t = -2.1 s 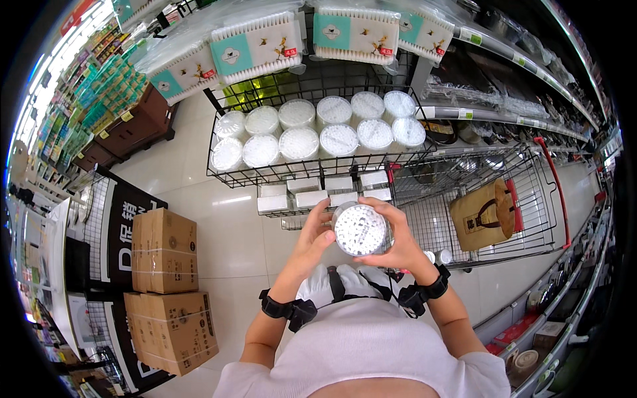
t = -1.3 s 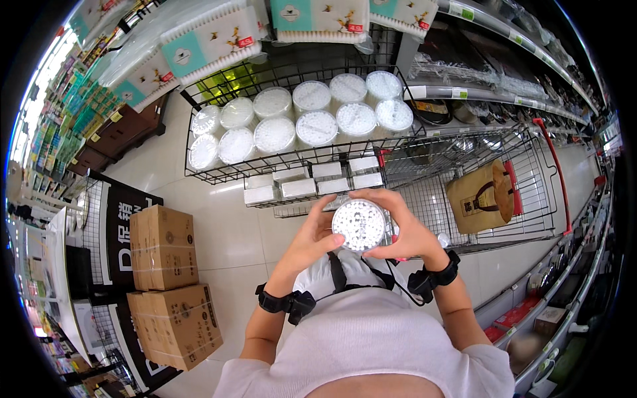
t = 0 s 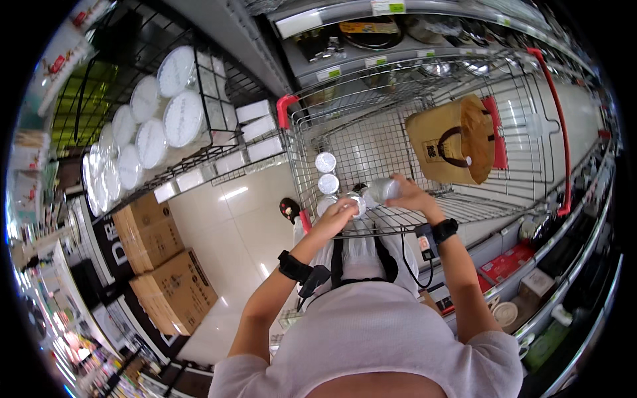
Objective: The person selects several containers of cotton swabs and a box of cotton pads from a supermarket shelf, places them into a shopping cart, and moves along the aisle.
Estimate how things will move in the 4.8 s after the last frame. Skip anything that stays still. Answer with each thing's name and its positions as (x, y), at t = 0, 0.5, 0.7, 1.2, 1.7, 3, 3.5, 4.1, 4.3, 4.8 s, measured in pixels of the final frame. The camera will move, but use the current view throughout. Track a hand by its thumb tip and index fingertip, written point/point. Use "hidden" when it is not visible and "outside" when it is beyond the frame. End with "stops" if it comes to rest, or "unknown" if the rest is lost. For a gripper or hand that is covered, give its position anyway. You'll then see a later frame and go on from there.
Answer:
round clear tub of cotton swabs: (383, 189) (369, 194) (373, 201) stops
left hand: (354, 203)/(358, 202) (338, 225)/(342, 223) (334, 226)/(338, 224) (274, 210)/(280, 204) (180, 210)/(182, 202) (113, 202)/(106, 196) (110, 195)/(99, 193) (120, 387)/outside (122, 382)/outside (184, 199)/(177, 185)
right hand: (388, 205)/(392, 177) (372, 210)/(374, 185) (371, 214)/(373, 190) (370, 158)/(376, 138) (216, 134)/(198, 92) (213, 122)/(202, 65) (205, 127)/(192, 71) outside outside (226, 220)/(219, 207)

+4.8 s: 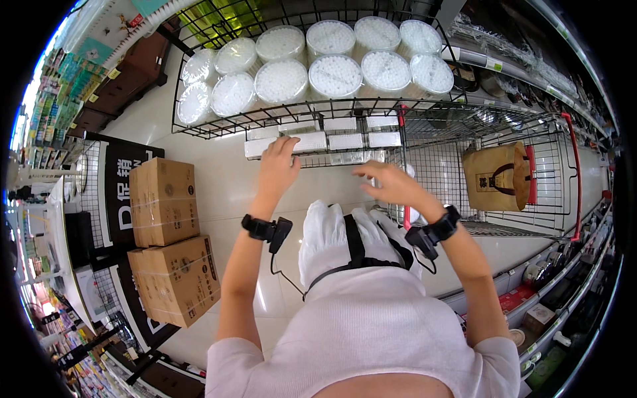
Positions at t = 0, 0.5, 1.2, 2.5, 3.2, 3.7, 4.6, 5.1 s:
rectangular box of cotton swabs: hidden (293, 132) (349, 207) (420, 212) (459, 217) (464, 222) (419, 191) (408, 199)
left hand: (294, 159)/(296, 140) (302, 154)/(305, 133) (326, 181)/(345, 184) (404, 184)/(415, 201) (445, 199)/(447, 209) (467, 208)/(458, 206) (432, 220)/(426, 217) (430, 214)/(425, 211)
right hand: (366, 187)/(357, 173) (376, 201)/(372, 187) (364, 220)/(355, 177) (431, 227)/(438, 190) (474, 222)/(472, 193) (478, 212)/(466, 200) (414, 201)/(425, 195) (409, 201)/(413, 204)

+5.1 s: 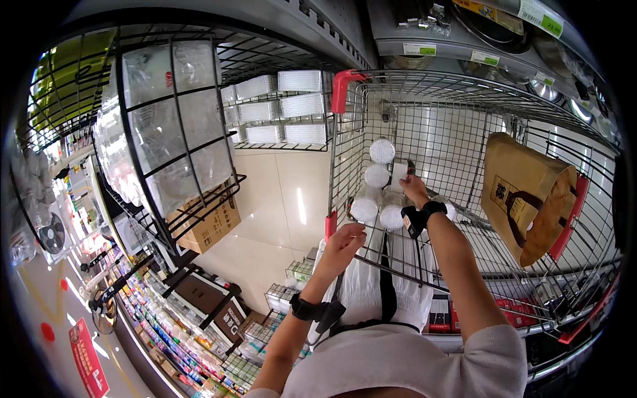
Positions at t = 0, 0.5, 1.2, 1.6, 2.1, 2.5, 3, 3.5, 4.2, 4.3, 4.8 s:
rectangular box of cotton swabs: hidden hidden hidden (211, 126) (231, 207) (216, 223) (238, 236) (271, 281) (334, 295) (354, 292) (445, 196)
left hand: (361, 237)/(362, 228) (331, 222)/(336, 213) (205, 150)/(193, 135) (227, 121)/(222, 106) (221, 196)/(237, 179) (211, 199)/(227, 211) (230, 211)/(253, 214) (273, 277)/(303, 247) (343, 291)/(365, 297) (362, 277)/(380, 281) (365, 228)/(376, 222)
right hand: (398, 179)/(405, 183) (408, 164)/(408, 162) (256, 177)/(254, 163) (273, 197)/(277, 182) (251, 219)/(261, 190) (227, 239)/(231, 216) (240, 252)/(245, 224) (247, 290)/(250, 266) (346, 291)/(338, 267) (364, 296)/(357, 266) (453, 189)/(468, 183)

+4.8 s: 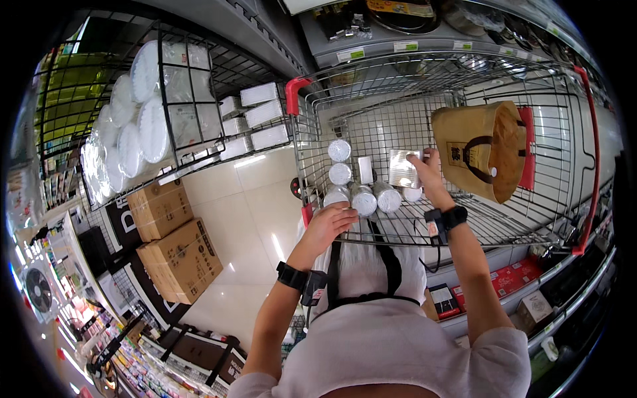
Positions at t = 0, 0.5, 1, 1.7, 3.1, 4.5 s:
rectangular box of cotton swabs: (404, 168) (381, 168) (378, 176) (375, 171) stops
rectangular box of cotton swabs: hidden hidden hidden hidden (217, 251) (262, 251)
left hand: (340, 210)/(348, 205) (344, 219)/(349, 216) (332, 216)/(338, 213) (202, 201)/(197, 190) (206, 231)/(229, 238) (238, 242)/(265, 237)
right hand: (408, 157)/(421, 151) (376, 167)/(384, 156) (377, 169)/(384, 159) (278, 172)/(275, 166) (224, 264)/(209, 238) (284, 279)/(272, 254)

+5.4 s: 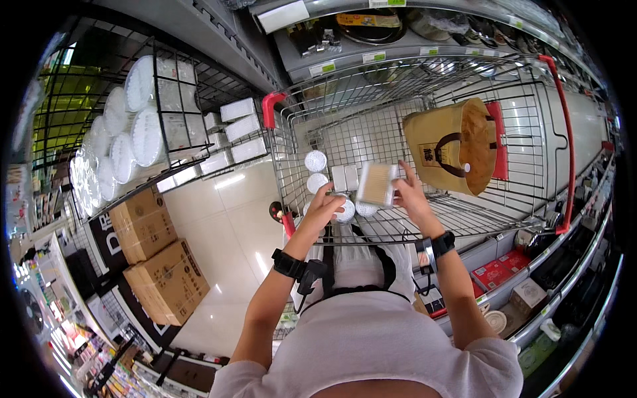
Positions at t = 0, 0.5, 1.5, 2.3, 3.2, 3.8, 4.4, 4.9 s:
rectangular box of cotton swabs: (377, 184) (374, 172) hidden hidden hidden (372, 174) stops
rectangular box of cotton swabs: hidden hidden hidden hidden hidden hidden (175, 237) (202, 234)
left hand: (342, 198)/(333, 185) (320, 208)/(319, 204) (267, 211)/(271, 203) (206, 192)/(207, 182) (163, 160)/(164, 163) (165, 167)/(159, 162) (173, 248)/(165, 216) (190, 222)/(215, 211)
right hand: (393, 184)/(396, 166) (371, 176)/(377, 158) (338, 173)/(335, 165) (270, 166)/(258, 153) (269, 145)/(264, 130) (240, 178)/(232, 160) (192, 253)/(175, 226) (224, 286)/(213, 259)

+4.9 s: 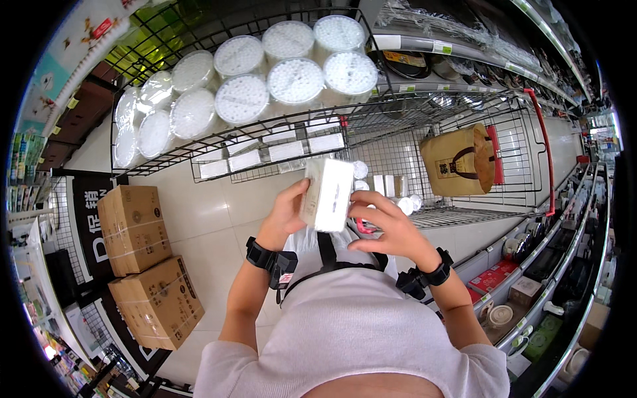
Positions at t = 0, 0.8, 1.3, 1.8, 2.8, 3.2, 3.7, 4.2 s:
rectangular box of cotton swabs: (327, 194) (389, 220) (408, 204) (443, 211) (426, 213) (428, 214) (427, 216) (422, 218)
left hand: (308, 183)/(331, 177) (367, 197)/(385, 211) (406, 189)/(404, 195) (444, 203)/(432, 189) (416, 195)/(417, 196) (421, 197)/(420, 199) (417, 198)/(419, 201) (417, 201)/(415, 203)
right hand: (352, 246)/(351, 213) (415, 245)/(412, 224) (441, 218)/(441, 200) (449, 202)/(443, 190) (439, 190)/(425, 202) (440, 192)/(426, 204) (438, 193)/(424, 205) (431, 199)/(417, 209)

